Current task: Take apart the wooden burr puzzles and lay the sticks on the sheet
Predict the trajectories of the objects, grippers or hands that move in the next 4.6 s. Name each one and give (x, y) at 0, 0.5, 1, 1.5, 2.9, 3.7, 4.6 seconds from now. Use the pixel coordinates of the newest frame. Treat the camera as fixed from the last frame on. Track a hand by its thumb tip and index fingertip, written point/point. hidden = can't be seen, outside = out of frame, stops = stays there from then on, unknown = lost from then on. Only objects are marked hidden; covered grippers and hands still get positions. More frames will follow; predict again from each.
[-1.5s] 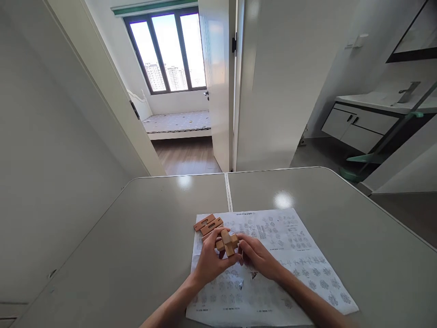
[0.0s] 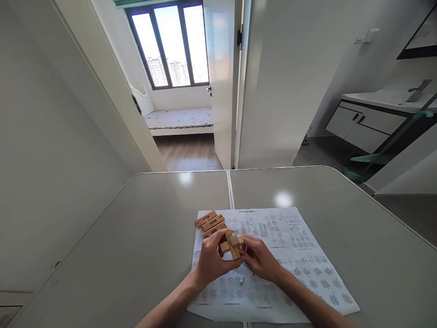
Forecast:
light wooden slotted puzzle stick: (232, 245) (231, 243) (230, 243) (230, 244) (229, 245) (221, 237) hidden
light wooden notched puzzle stick: (231, 244) (229, 242) (228, 243) (229, 244) (234, 245) (233, 238) (235, 226)
light wooden puzzle stick: (235, 241) (232, 239) (231, 238) (232, 240) (235, 243) (234, 237) (236, 223)
left hand: (244, 256)/(234, 235) (243, 255)/(234, 234) (242, 256)/(234, 234) (242, 258)/(235, 236) (228, 236)/(237, 234) (220, 228)/(228, 224) (231, 239)/(230, 237)
right hand: (236, 250)/(235, 254) (236, 247)/(236, 253) (235, 248)/(236, 255) (233, 249)/(236, 257) (234, 249)/(231, 248) (236, 241)/(233, 241) (239, 232)/(241, 238)

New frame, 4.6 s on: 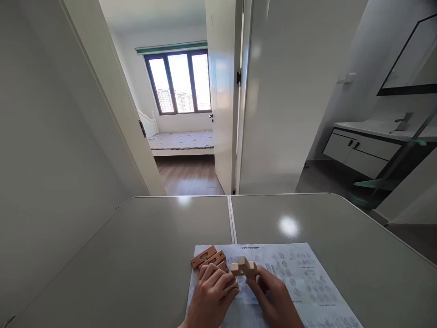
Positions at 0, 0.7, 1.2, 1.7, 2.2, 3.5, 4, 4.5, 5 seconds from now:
light wooden notched puzzle stick: (242, 269) (241, 272) (239, 278) (241, 285) (244, 305) (237, 286) (235, 289) stops
light wooden puzzle stick: (243, 264) (240, 266) (240, 274) (243, 281) (254, 295) (251, 263) (247, 269) (246, 289) (244, 295)
left hand: (237, 288)/(236, 286) (230, 278)/(233, 276) (235, 285)/(233, 279) (238, 287)/(233, 295) (245, 305)/(238, 308) (234, 290)/(230, 296) (231, 296)/(230, 290) unknown
right hand: (248, 279)/(249, 287) (247, 282)/(248, 289) (245, 287)/(250, 298) (250, 302)/(243, 310) (245, 296)/(250, 294) (251, 272)/(254, 279) (252, 274)/(247, 269) (254, 282)/(243, 275) (249, 288)/(239, 278)

